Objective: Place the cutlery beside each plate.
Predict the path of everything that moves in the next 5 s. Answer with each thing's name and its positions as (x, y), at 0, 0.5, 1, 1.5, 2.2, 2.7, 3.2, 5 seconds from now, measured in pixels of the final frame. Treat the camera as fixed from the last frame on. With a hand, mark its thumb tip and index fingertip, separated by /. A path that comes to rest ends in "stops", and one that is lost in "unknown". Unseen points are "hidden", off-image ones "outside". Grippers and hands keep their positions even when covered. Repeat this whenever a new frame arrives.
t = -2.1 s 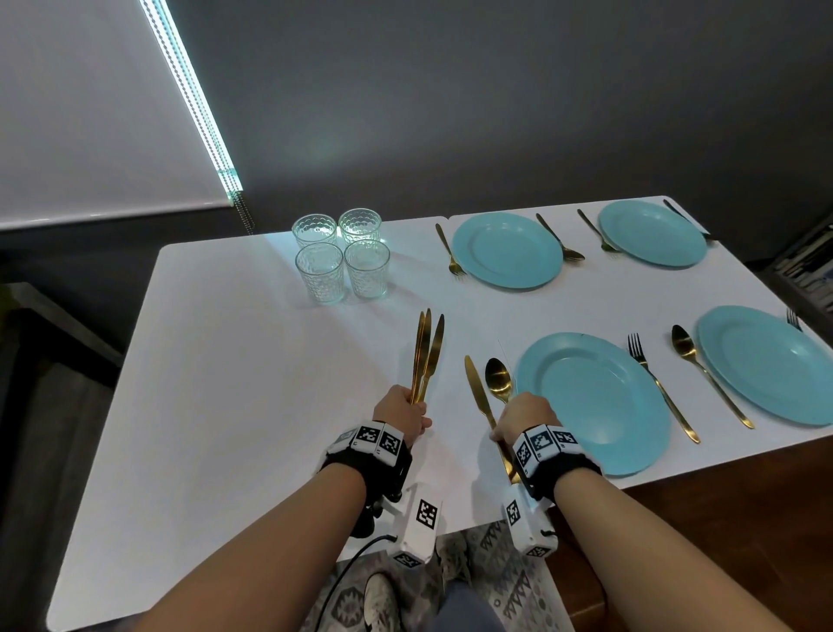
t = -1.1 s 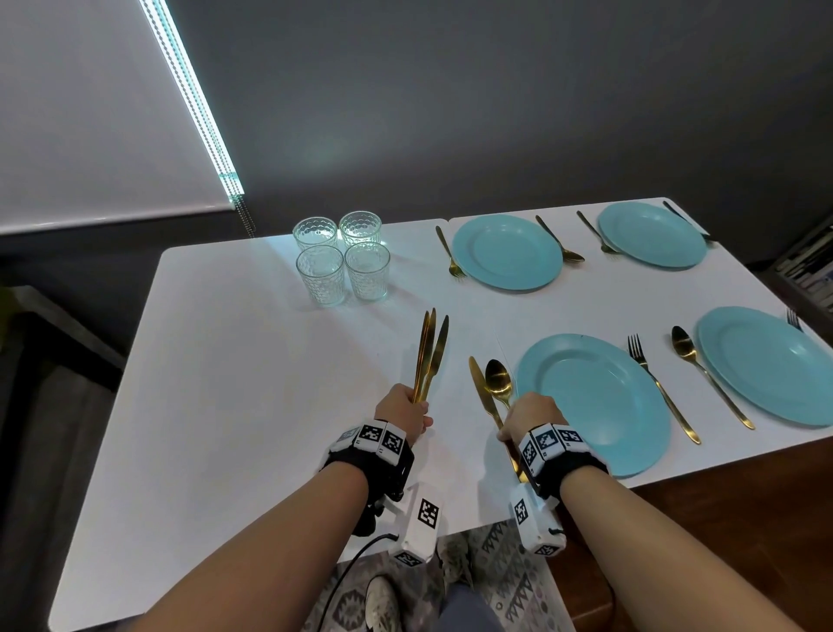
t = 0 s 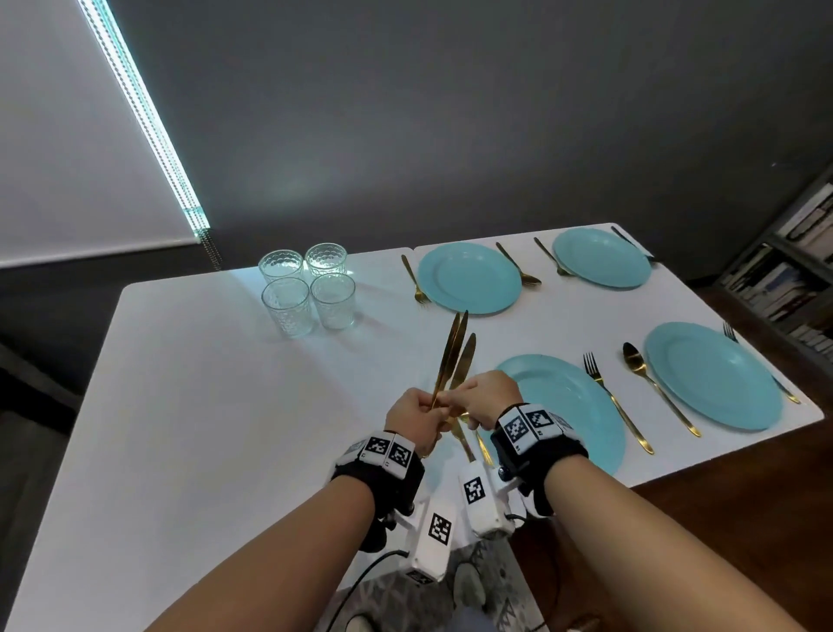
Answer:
gold knife: (459, 375) (543, 344) (619, 374) (615, 388) (622, 384) (629, 388) (619, 369) (619, 369)
gold knife: hidden hidden hidden hidden hidden hidden (590, 326) (536, 266)
gold knife: (449, 358) (539, 323) (561, 308) (565, 313) (566, 318) (570, 317) (578, 318) (486, 240)
left hand: (446, 408)/(443, 409) (535, 368)/(534, 368) (562, 343)/(558, 343) (569, 345)/(560, 344) (570, 350)/(560, 349) (574, 344)/(567, 348) (581, 348)/(587, 347) (485, 260)/(487, 259)
right hand: (439, 392)/(450, 408) (534, 362)/(549, 363) (654, 386)/(651, 390) (635, 398)/(645, 399) (642, 394)/(658, 396) (643, 392)/(662, 397) (656, 355)/(649, 348) (547, 264)/(550, 269)

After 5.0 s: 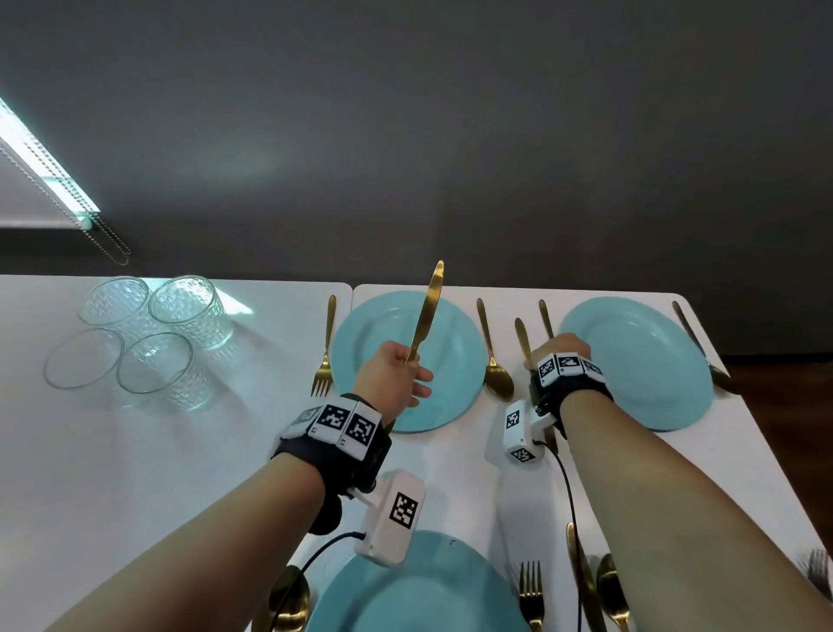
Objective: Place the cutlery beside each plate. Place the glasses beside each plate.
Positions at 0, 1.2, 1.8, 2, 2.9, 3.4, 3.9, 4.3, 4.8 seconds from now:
gold knife: (527, 352) (540, 345) (543, 360) stops
gold knife: (423, 323) (420, 333) (388, 426) (337, 468) (275, 404) (279, 366) (314, 334) (310, 337) (311, 356)
left hand: (411, 357)/(418, 355) (409, 374)/(413, 370) (324, 470)/(331, 432) (240, 526)/(253, 447) (123, 381)/(150, 364) (158, 331)/(178, 329) (162, 319)/(179, 316) (165, 327)/(181, 324) (97, 360)/(91, 327)
right hand: (540, 356)/(542, 365) (542, 341)/(555, 343) (328, 480)/(320, 476) (233, 519)/(236, 508) (257, 414)/(290, 409) (263, 365)/(276, 376) (299, 344)/(332, 324) (300, 335)/(310, 344) (210, 381)/(249, 353)

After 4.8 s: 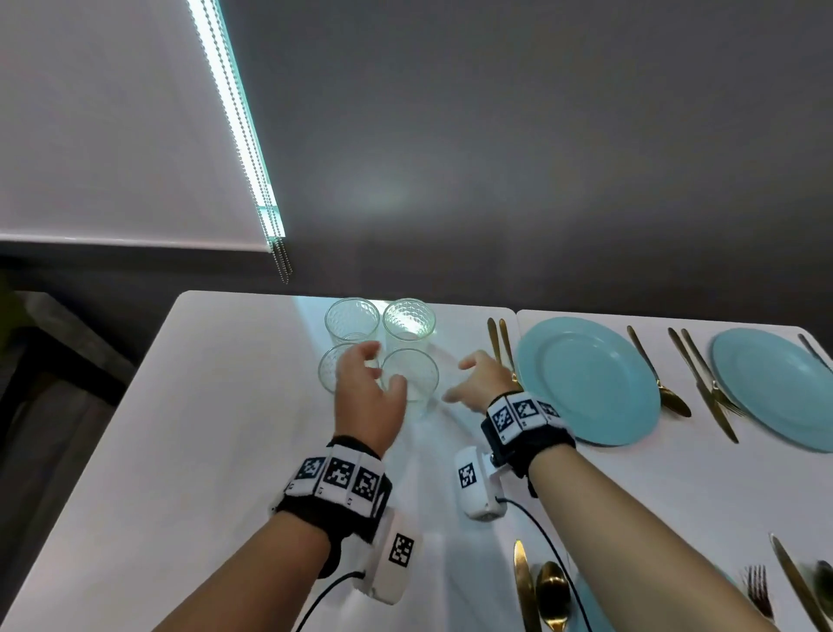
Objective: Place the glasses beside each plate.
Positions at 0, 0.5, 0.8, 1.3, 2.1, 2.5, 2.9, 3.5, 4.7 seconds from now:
clear textured glass: (411, 379) (410, 382) (414, 384) (563, 431) outside outside outside stops
clear textured glass: (333, 371) (351, 379) (353, 378) (448, 413) (746, 432) (777, 438) (793, 446) (824, 483) outside
left hand: (394, 370)/(379, 341) (373, 416)/(311, 378) (380, 402)/(335, 370) (484, 462)/(434, 403) (790, 484)/(728, 422) (823, 487)/(763, 425) outside/(775, 432) outside/(794, 457) (767, 478)/(705, 419)
right hand: (445, 392)/(464, 369) (385, 415)/(431, 368) (393, 414)/(429, 377) (530, 451)/(571, 412) outside outside outside outside outside

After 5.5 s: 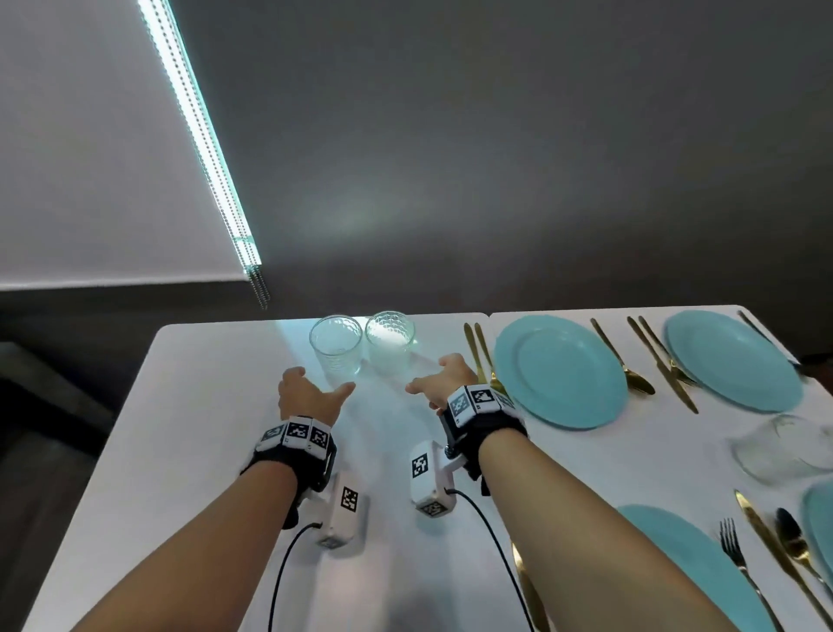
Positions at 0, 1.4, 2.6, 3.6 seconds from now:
clear textured glass: (391, 341) (508, 375) (715, 455) (713, 457)
clear textured glass: (338, 347) (401, 362) (598, 441) (594, 455)
left hand: (353, 383)/(302, 373) (423, 386)/(385, 354) (635, 483)/(584, 432) (628, 499)/(575, 446)
right hand: (407, 384)/(442, 362) (484, 389)/(514, 364) (692, 475)/(727, 452) (724, 506)/(749, 463)

